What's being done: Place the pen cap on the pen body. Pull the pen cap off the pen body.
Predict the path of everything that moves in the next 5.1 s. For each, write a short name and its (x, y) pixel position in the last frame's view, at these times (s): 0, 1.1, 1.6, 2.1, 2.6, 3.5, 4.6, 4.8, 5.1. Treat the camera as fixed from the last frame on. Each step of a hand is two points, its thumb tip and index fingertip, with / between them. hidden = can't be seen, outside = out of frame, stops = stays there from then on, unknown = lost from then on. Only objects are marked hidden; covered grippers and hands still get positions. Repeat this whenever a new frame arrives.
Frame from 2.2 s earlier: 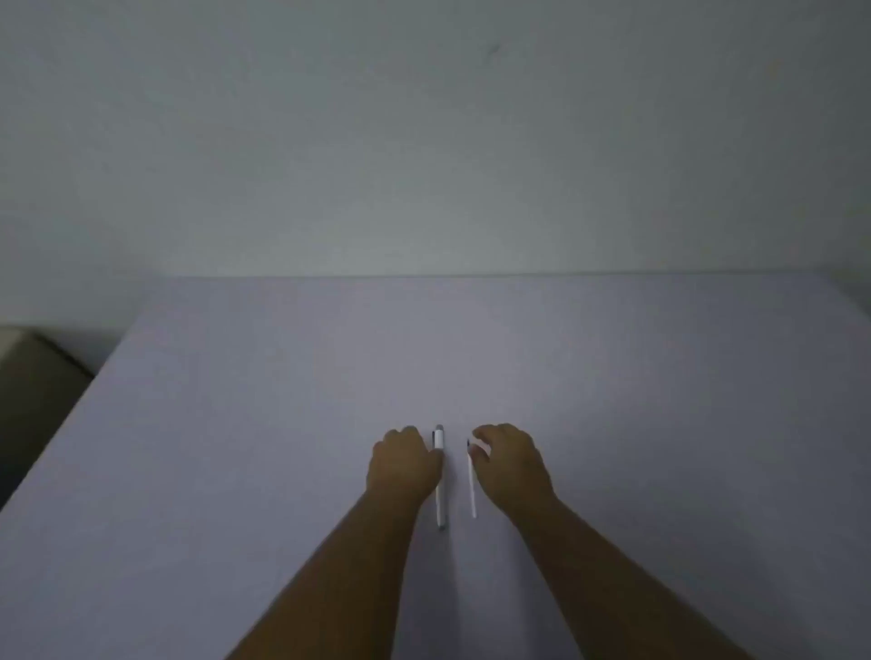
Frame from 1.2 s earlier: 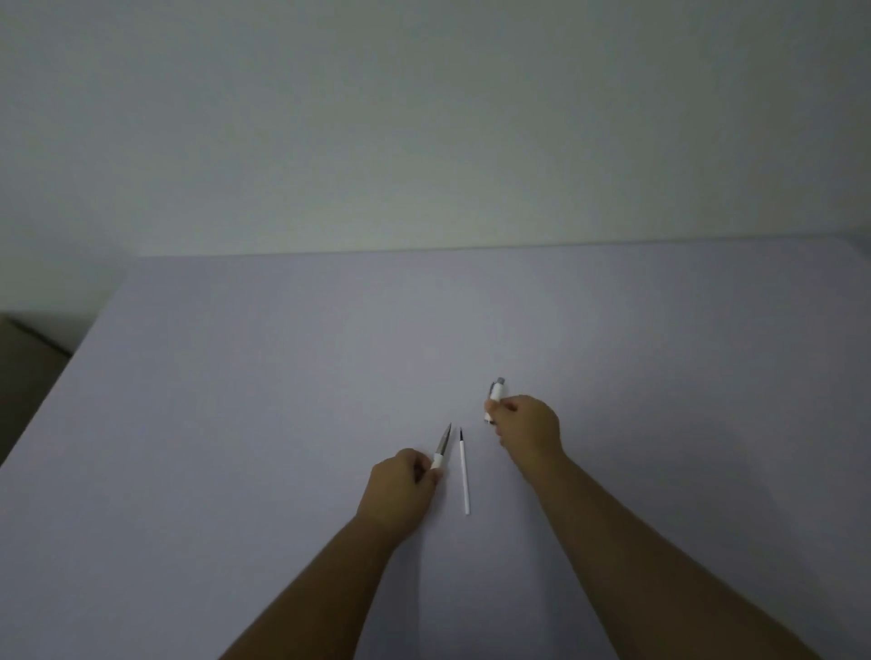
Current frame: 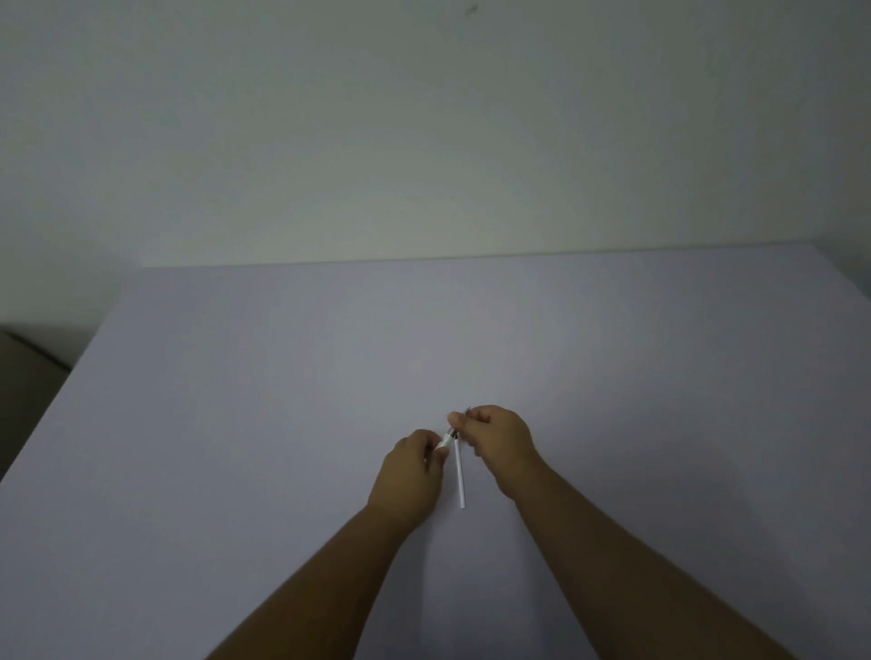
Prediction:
white pen barrel: (440, 448) (448, 442) (452, 436) (452, 438) (447, 443) (450, 441) (430, 465) (435, 463) (451, 456)
silver pen tip section: (450, 431) (471, 425) (473, 423) (470, 427) (465, 433) (479, 409) (482, 464) (493, 472) (493, 472)
left hand: (439, 440)/(442, 448) (441, 434)/(450, 448) (445, 429)/(455, 444) (446, 429)/(456, 443) (441, 435)/(449, 449) (448, 434)/(466, 428) (429, 458)/(443, 453) (434, 457)/(448, 451) (448, 451)/(460, 444)
right hand: (450, 412)/(454, 433) (461, 411)/(460, 409) (465, 412)/(463, 411) (467, 402)/(468, 412) (464, 413)/(461, 410) (480, 399)/(472, 389) (481, 462)/(487, 462) (497, 439)/(488, 441) (478, 424)/(472, 426)

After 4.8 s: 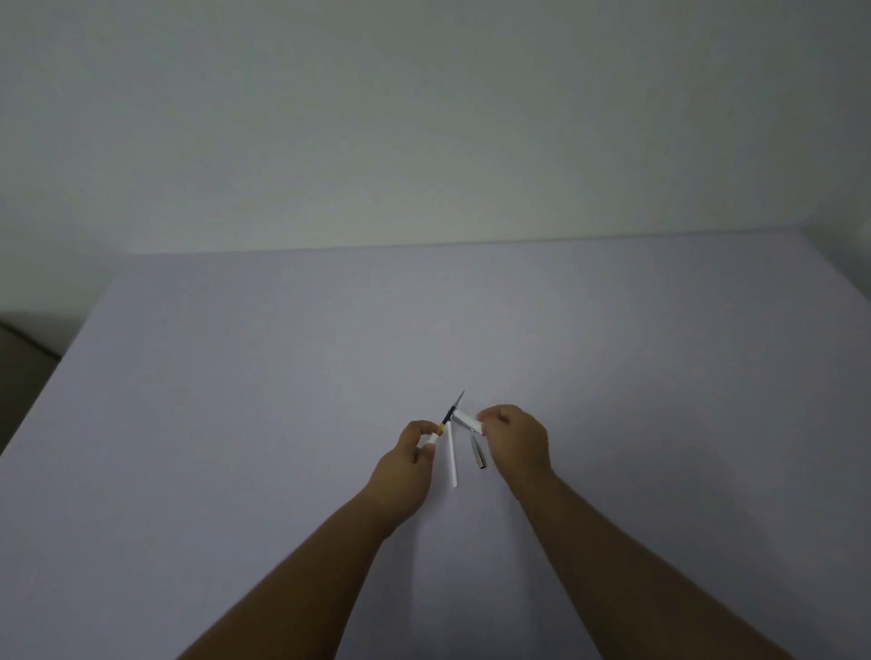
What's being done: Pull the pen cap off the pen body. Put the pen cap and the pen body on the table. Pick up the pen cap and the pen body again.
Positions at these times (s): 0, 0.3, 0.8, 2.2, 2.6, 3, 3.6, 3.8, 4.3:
white pen barrel: (427, 442) (443, 435) (431, 443) (410, 446) (427, 447) (435, 444) stops
silver pen tip section: (478, 452) (478, 452) (478, 452) (478, 452) (478, 452) (478, 452) (478, 452) (478, 434) (477, 386)
white pen refill: (452, 450) (452, 450) (452, 450) (448, 430) (461, 398) (455, 413) (448, 420) stops
clear refill with black ink: (448, 415) (458, 414) (505, 444) hidden hidden hidden (504, 451) stops
left hand: (427, 437)/(441, 431) (440, 430)/(452, 424) (428, 444)/(442, 440) (415, 443)/(414, 434) (432, 446)/(436, 437) (441, 440)/(443, 431) (441, 442)/(441, 428) (436, 440)/(439, 415) (435, 440)/(443, 417)
right hand: (489, 420)/(480, 422) (470, 405)/(464, 406) (505, 429)/(501, 435) (453, 417)/(455, 424) (469, 389)/(465, 401) (459, 407)/(457, 419) (484, 401)/(482, 417) (487, 431)/(494, 433) (479, 376)/(471, 393)

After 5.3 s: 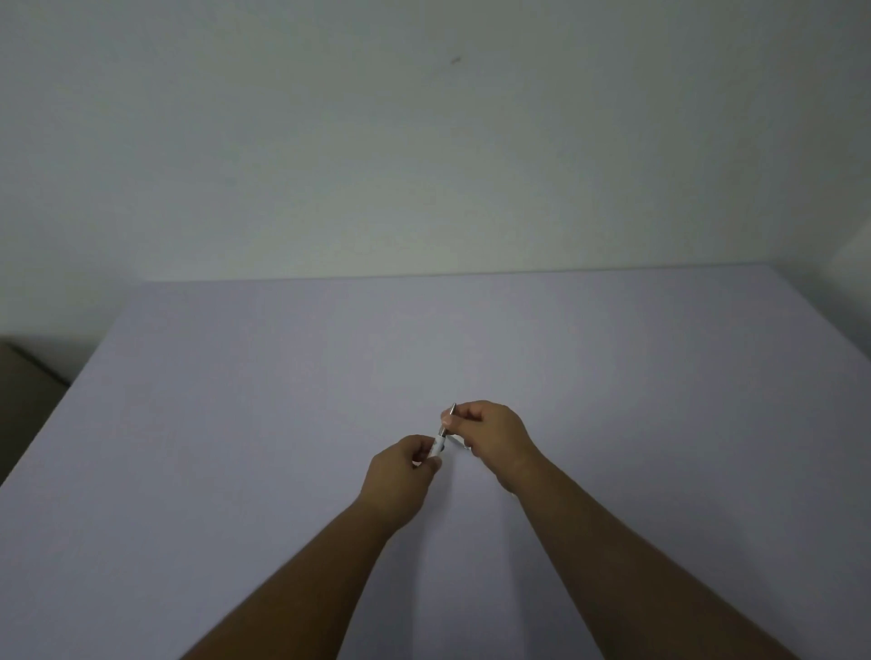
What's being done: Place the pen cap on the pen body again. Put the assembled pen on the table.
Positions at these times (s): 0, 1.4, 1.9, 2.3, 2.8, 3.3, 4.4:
white pen cap: (460, 442) (460, 442) (460, 442) (460, 442) (460, 442) (460, 442) (451, 389)
white pen barrel: (434, 452) (443, 447) (445, 444) (446, 442) (445, 440) (444, 441) (417, 471)
silver pen tip section: (446, 420) (458, 424) (462, 420) (464, 419) (462, 417) (456, 418) (427, 428)
left hand: (434, 451)/(437, 444) (445, 446)/(446, 441) (449, 441)/(447, 436) (450, 439)/(451, 435) (448, 437)/(447, 434) (445, 438)/(444, 437) (432, 465)/(421, 461)
right hand: (444, 415)/(439, 416) (443, 405)/(464, 430) (448, 405)/(460, 425) (447, 395)/(464, 421) (453, 406)/(454, 415) (451, 408)/(454, 416) (448, 385)/(446, 387)

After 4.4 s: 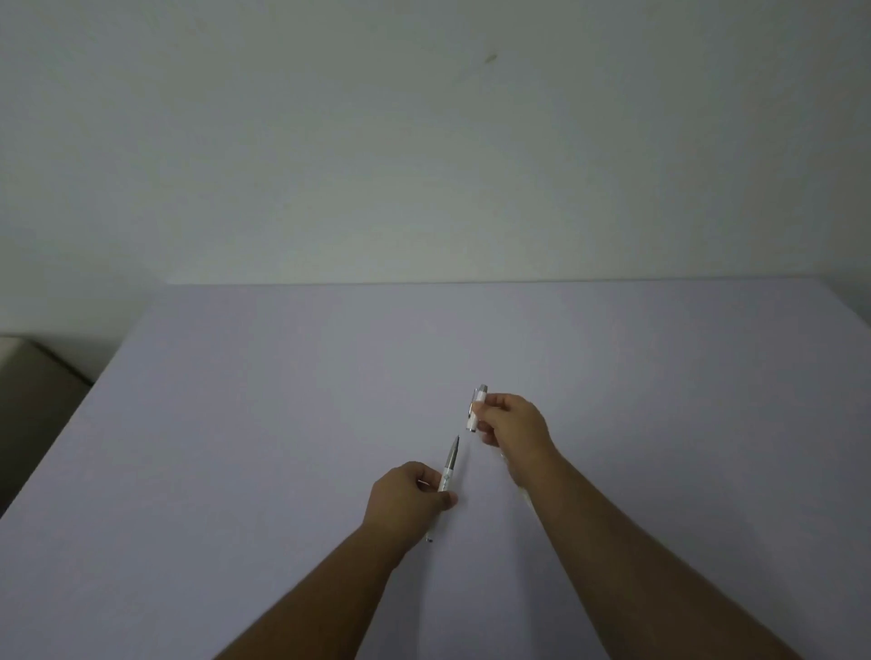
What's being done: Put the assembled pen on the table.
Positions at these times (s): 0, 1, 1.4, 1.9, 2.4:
white pen cap: (476, 408) (473, 440) (472, 453) stops
white pen barrel: (441, 498) (462, 495) (465, 499) (471, 498) (474, 501)
clear refill with black ink: (508, 465) (516, 481) (519, 488) (502, 485) (499, 488)
left hand: (456, 493)/(445, 488) (477, 486)/(467, 487) (480, 491)/(469, 488) (482, 489)/(470, 493) (485, 488)/(469, 499)
right hand: (474, 405)/(472, 408) (470, 438)/(469, 442) (527, 484)/(524, 472) (509, 478)/(508, 473) (502, 480)/(503, 479)

